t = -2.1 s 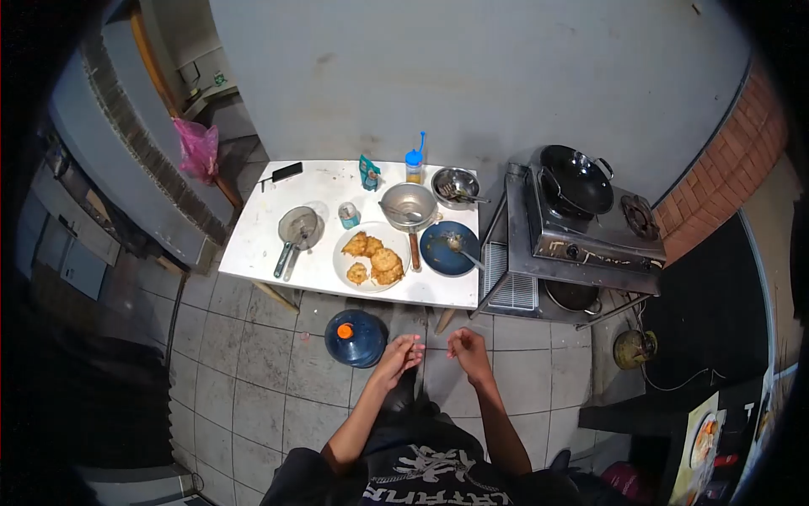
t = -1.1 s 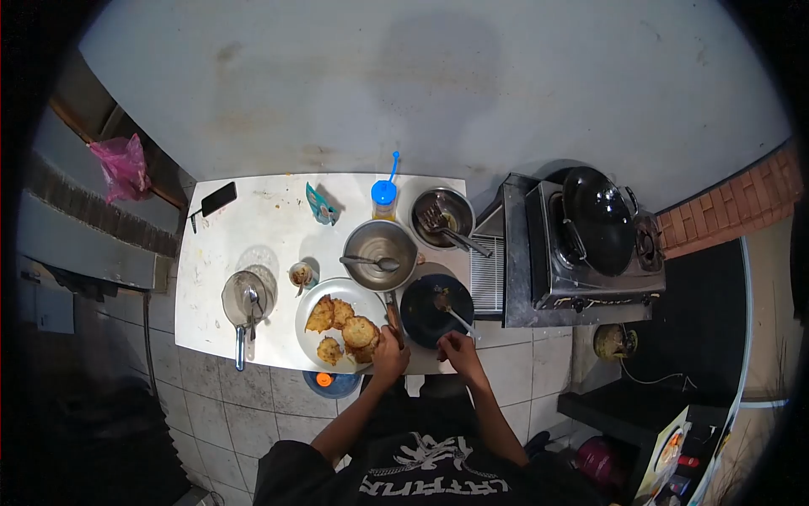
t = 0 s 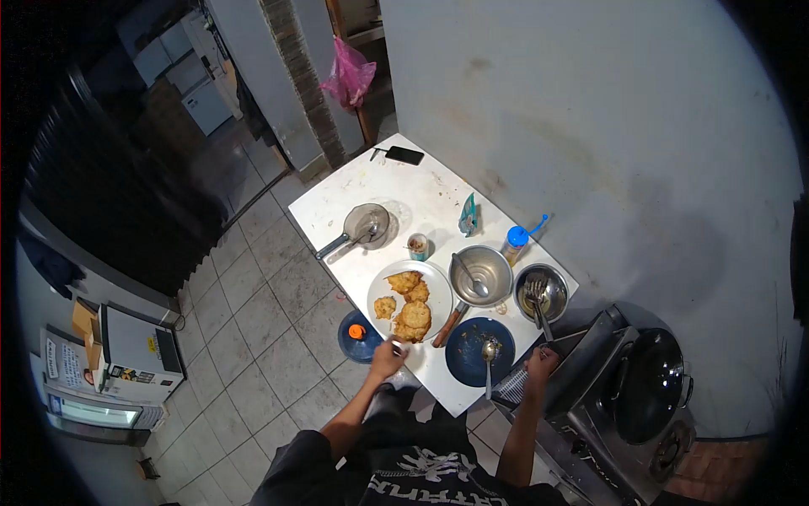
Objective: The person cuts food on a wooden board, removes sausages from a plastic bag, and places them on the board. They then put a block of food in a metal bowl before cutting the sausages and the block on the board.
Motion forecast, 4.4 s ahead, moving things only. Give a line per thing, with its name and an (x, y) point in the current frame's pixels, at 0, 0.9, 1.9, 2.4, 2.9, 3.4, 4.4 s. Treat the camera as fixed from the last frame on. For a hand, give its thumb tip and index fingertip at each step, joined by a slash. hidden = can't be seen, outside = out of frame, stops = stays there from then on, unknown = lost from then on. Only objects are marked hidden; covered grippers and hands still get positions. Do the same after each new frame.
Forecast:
metal mesh strainer with handle: (364, 225) (349, 236) (308, 270) (342, 270) (366, 275) (377, 297) (353, 302)
fork with dark handle: (358, 239) (361, 246) (335, 294) (396, 361) (454, 386) (461, 375) (450, 354)
left hand: (407, 351)/(401, 342) (339, 278)/(337, 273) (301, 309)/(304, 318) (320, 308)/(329, 308) (349, 306)/(348, 314) (362, 334)/(360, 334) (345, 343)/(343, 343)
right hand: (535, 349)/(542, 348) (364, 331)/(371, 331) (348, 324)/(340, 335) (377, 392)/(375, 390) (438, 392)/(439, 392) (450, 391)/(448, 396) (434, 359)/(429, 359)

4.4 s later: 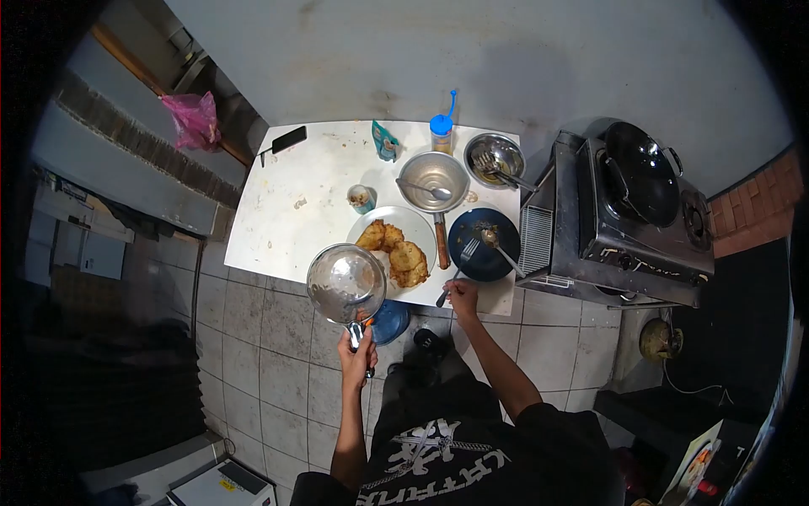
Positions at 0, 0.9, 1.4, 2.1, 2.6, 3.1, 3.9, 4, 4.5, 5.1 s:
metal mesh strainer with handle: (346, 285) outside outside outside outside hidden hidden hidden hidden hidden
fork with dark handle: (459, 268) (272, 500) outside outside hidden hidden hidden hidden hidden hidden
left hand: (369, 329)/(367, 331) outside outside outside outside outside unknown
right hand: (449, 283)/(446, 287) (286, 498)/(300, 500) outside outside unknown

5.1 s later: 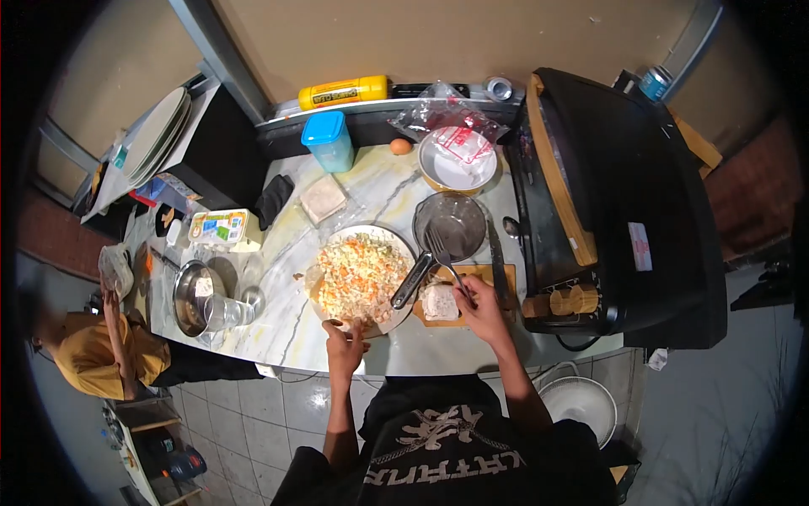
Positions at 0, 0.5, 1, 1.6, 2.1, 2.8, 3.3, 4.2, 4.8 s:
metal mesh strainer with handle: (447, 229) (447, 229) (447, 229) (414, 221) (380, 217) (380, 219) (378, 210) stops
fork with dark handle: (449, 263) (415, 251) (403, 257) (381, 263) (376, 266) (389, 226) (395, 219) stops
white plate of chopped vegetables: (362, 280) (361, 278) (359, 280) (311, 270) stops
white block of tofu: (439, 301) (439, 301) (439, 301) (439, 301) (439, 301) (439, 301) (440, 298) (406, 305) (396, 313)
left hand: (359, 323)/(341, 324) (374, 333)/(360, 337) (375, 326)/(367, 334) (327, 314)/(323, 326) (341, 318)/(334, 316) (379, 277)/(372, 267) (410, 297)/(406, 267) (412, 328)/(400, 286) (397, 334)/(388, 295)
right hand: (455, 291)/(459, 290) (428, 271)/(434, 261) (415, 272)/(418, 253) (392, 288)/(397, 266) (394, 283)/(396, 268) (411, 226)/(415, 219) (459, 310)/(461, 295) (464, 324)/(473, 307) (443, 298)/(437, 280)

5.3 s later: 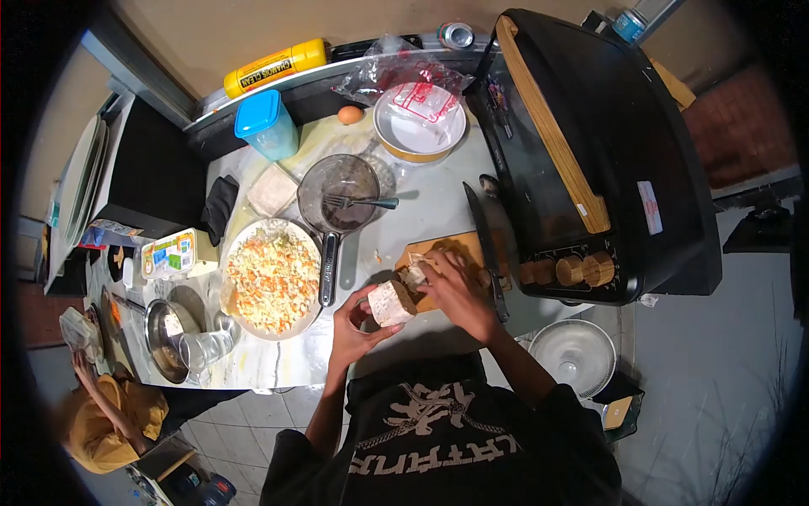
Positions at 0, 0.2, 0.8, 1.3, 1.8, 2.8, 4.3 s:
white block of tofu: (391, 304) (392, 296) (427, 286) (445, 280) (447, 282) (419, 289) (393, 286)
kitchen knife: (485, 247) (485, 247) (485, 238) (483, 240) (483, 240) (442, 249) (463, 257)
wooden cutting board: (450, 268) (450, 268) (450, 268) (450, 268) (450, 268) (434, 273) (417, 277)
left hand: (400, 327)/(380, 286) (402, 321)/(381, 280) (430, 306)/(417, 266) (443, 299)/(433, 261) (451, 303)/(439, 256) (430, 316)/(409, 263) (449, 289)/(441, 277)
right hand: (427, 286)/(422, 266) (456, 274)/(457, 266) (492, 287)/(504, 269) (491, 290)/(504, 267) (488, 292)/(500, 271) (458, 297)/(466, 286) (464, 286)/(469, 289)

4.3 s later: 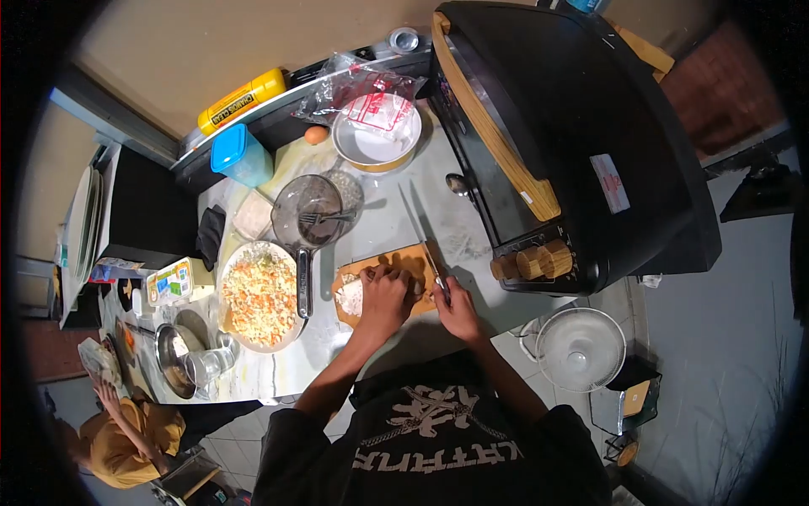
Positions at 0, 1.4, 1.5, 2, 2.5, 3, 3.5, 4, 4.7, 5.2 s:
kitchen knife: (430, 259) (430, 268) (454, 259) (429, 270) (425, 263) (425, 262) (421, 259) (417, 258) stops
small brown sausage piece: (416, 290) (409, 259) (411, 259) (407, 268) (411, 267) stops
left hand: (418, 292)/(408, 281) (404, 269)/(406, 250) (406, 269)/(409, 251) (405, 275)/(402, 260) (415, 271)/(413, 263) (413, 270)/(417, 267) (416, 276)/(416, 272) (417, 283)/(418, 271) (416, 281)/(417, 271) (414, 292)/(418, 268)
right hand: (435, 287)/(442, 290) (454, 308)/(456, 312) (466, 306)/(468, 306) (448, 315)/(448, 319) (443, 305)/(444, 309) (437, 303)/(440, 306) (439, 306)/(437, 305) (439, 311)/(442, 298) (438, 311)/(439, 307) (438, 317)/(435, 301)

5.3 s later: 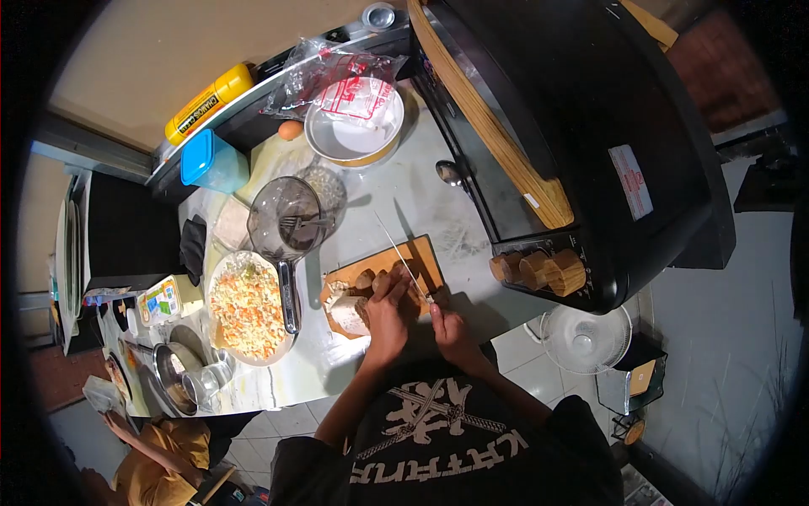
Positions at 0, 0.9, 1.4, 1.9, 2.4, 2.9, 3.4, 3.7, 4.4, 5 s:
right hand: (431, 317)/(429, 306) (433, 305)/(429, 318) (432, 301)/(428, 312) (431, 297)/(430, 311) (431, 309)/(433, 309) (433, 302)/(442, 321) (433, 318)/(433, 306) (433, 314)/(431, 312) (430, 308)/(429, 316) (428, 309)/(426, 320)

